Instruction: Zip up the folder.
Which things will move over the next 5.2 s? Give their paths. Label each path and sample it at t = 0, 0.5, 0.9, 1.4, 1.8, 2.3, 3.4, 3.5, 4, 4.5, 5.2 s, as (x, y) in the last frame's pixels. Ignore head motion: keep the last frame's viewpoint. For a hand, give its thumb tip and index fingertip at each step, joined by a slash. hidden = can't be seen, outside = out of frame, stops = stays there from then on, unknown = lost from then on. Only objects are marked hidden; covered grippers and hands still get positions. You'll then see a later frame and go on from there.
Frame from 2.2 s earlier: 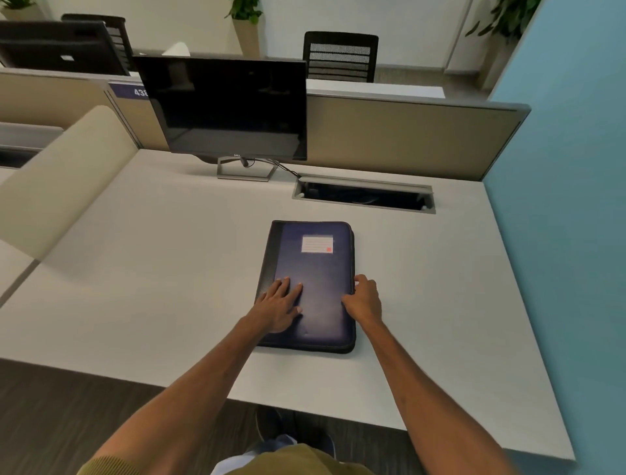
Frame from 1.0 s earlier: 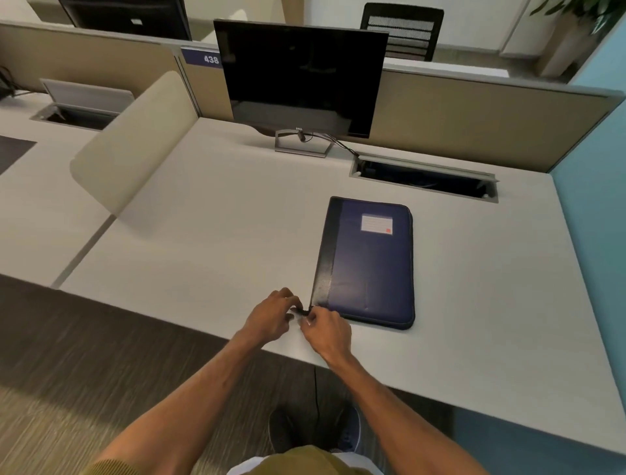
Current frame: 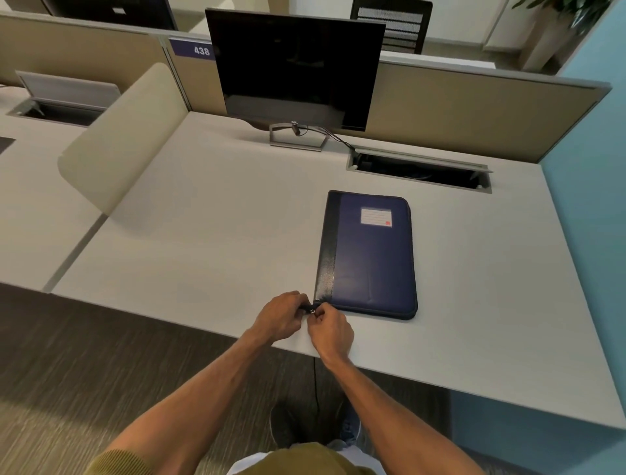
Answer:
navy zippered folder: (367, 253) (367, 253) (366, 252) (368, 251) (367, 252) (362, 252) (344, 242) (345, 242) (345, 237) (345, 236) (339, 242)
left hand: (300, 308)/(305, 307) (303, 301)/(302, 298) (298, 298)/(296, 294) (323, 305)/(340, 277) (318, 302)/(338, 275) (322, 303)/(330, 273) (320, 290)/(316, 303) (319, 290)/(316, 303) (323, 284)/(320, 296) (321, 284)/(315, 293) (298, 288)/(293, 299)
right hand: (312, 313)/(317, 312) (324, 305)/(326, 312) (358, 312)/(356, 323) (345, 308)/(346, 309) (380, 317)/(379, 324) (411, 319)/(407, 323) (343, 305)/(342, 305) (347, 302)/(347, 303) (360, 290)/(361, 292) (361, 287)/(360, 288) (417, 238)/(417, 243)

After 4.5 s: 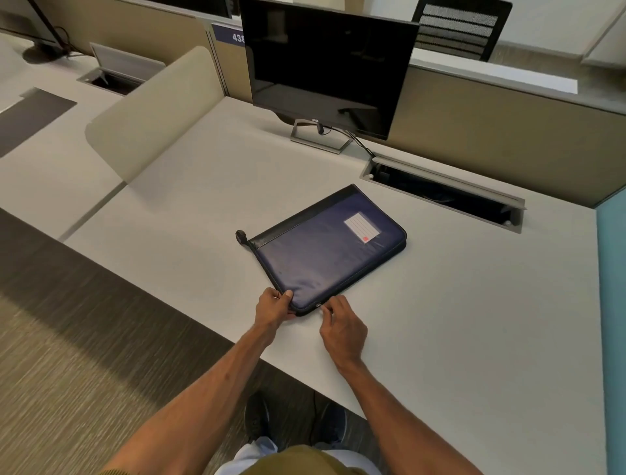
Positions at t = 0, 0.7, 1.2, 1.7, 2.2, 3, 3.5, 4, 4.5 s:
left hand: (290, 292)/(284, 299) (268, 290)/(262, 299) (319, 270)/(311, 246) (390, 265)/(397, 236) (391, 270)/(401, 239) (379, 222)/(380, 216) (376, 222)/(382, 208) (363, 207)/(361, 193) (363, 210)/(359, 195)
right hand: (327, 305)/(329, 306) (406, 267)/(406, 271) (403, 267)/(406, 267) (403, 264)/(405, 265) (408, 249)/(407, 251) (404, 232)/(403, 234) (393, 219)/(392, 222) (388, 213)/(386, 216) (373, 190)/(372, 194)

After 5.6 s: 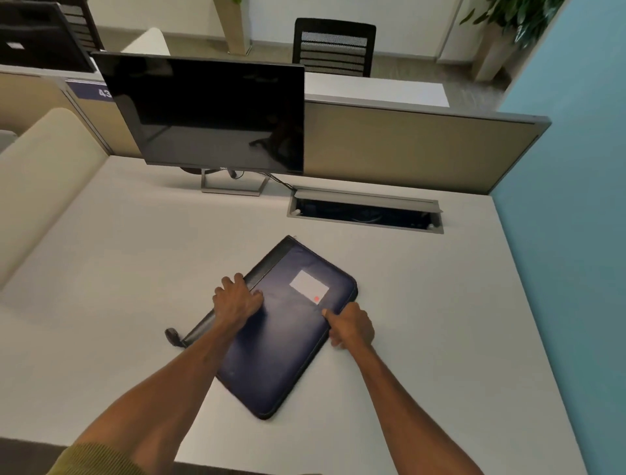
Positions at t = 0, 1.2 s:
navy zippered folder: (275, 321) (307, 320)
left hand: (257, 294)/(240, 286) (303, 275)/(293, 240)
right hand: (326, 310)/(340, 322) (345, 282)/(364, 254)

